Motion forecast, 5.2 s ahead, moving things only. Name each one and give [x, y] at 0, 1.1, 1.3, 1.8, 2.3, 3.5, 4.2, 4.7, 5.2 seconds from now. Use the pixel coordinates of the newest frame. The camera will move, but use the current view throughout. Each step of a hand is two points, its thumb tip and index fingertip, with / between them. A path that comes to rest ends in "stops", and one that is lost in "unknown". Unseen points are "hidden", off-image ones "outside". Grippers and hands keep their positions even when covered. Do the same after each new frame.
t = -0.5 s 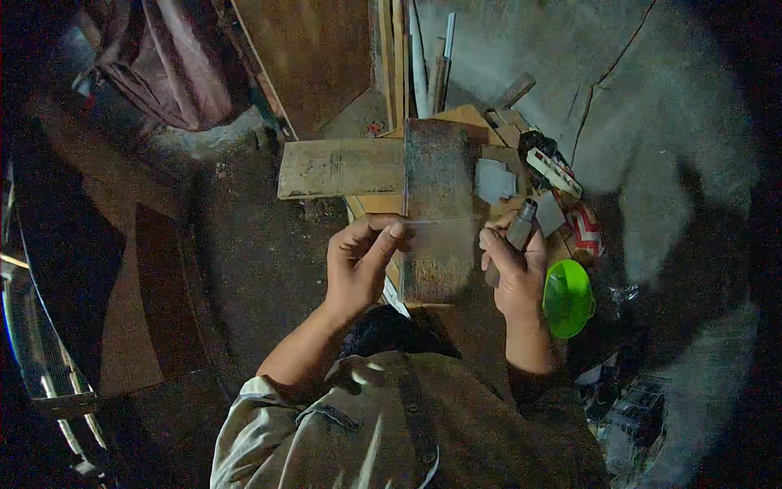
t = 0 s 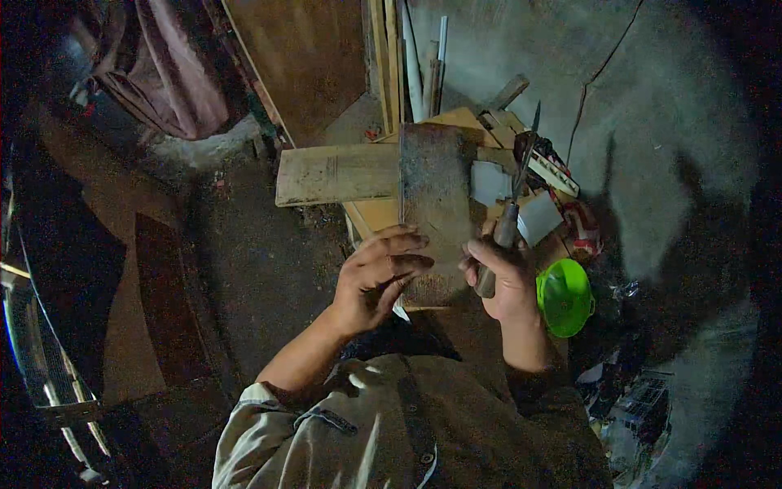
clear plastic sheet: [440, 254] [438, 232] [439, 235] [437, 236] [441, 244] [413, 216] [428, 250] [454, 291] [444, 284]
knife with wooden handle: [513, 199] [520, 217] [521, 219] [519, 223] [513, 226] [478, 289] [465, 260] [502, 228] [498, 225]
left hand: [414, 273]/[426, 260] [416, 243]/[415, 254] [414, 246]/[408, 256] [410, 247]/[404, 259] [424, 257]/[424, 260] [407, 227]/[412, 237] [434, 264]/[438, 270] [442, 306]/[440, 308] [431, 270]/[437, 260]
right hand: [479, 241]/[483, 232] [474, 244]/[487, 228] [473, 247]/[484, 238] [472, 250]/[485, 242] [468, 257]/[481, 246] [487, 323]/[507, 298] [478, 290]/[490, 273] [487, 276]/[493, 260] [459, 264]/[477, 247]

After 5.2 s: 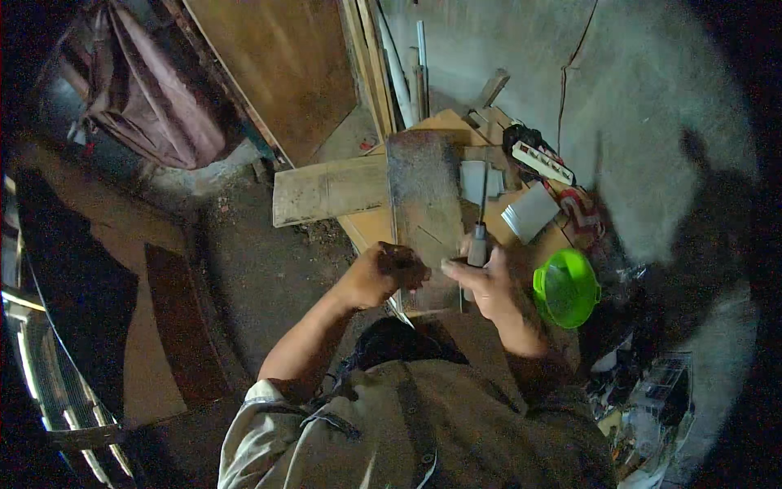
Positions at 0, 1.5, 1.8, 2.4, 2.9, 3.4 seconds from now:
clear plastic sheet: [433, 287] [398, 254] [400, 275] [415, 320] [415, 311] [428, 297]
knife with wooden handle: [480, 224] [484, 282] [479, 277] [439, 282] [523, 214] [482, 241]
left hand: [418, 274]/[423, 265] [379, 233]/[387, 245] [400, 251]/[403, 259] [424, 307]/[424, 301] [394, 283]/[410, 287] [404, 290]/[406, 285]
right hand: [445, 266]/[462, 248] [502, 312]/[514, 284] [495, 306]/[508, 280] [473, 304]/[475, 274] [499, 253]/[508, 239] [456, 274]/[469, 260]

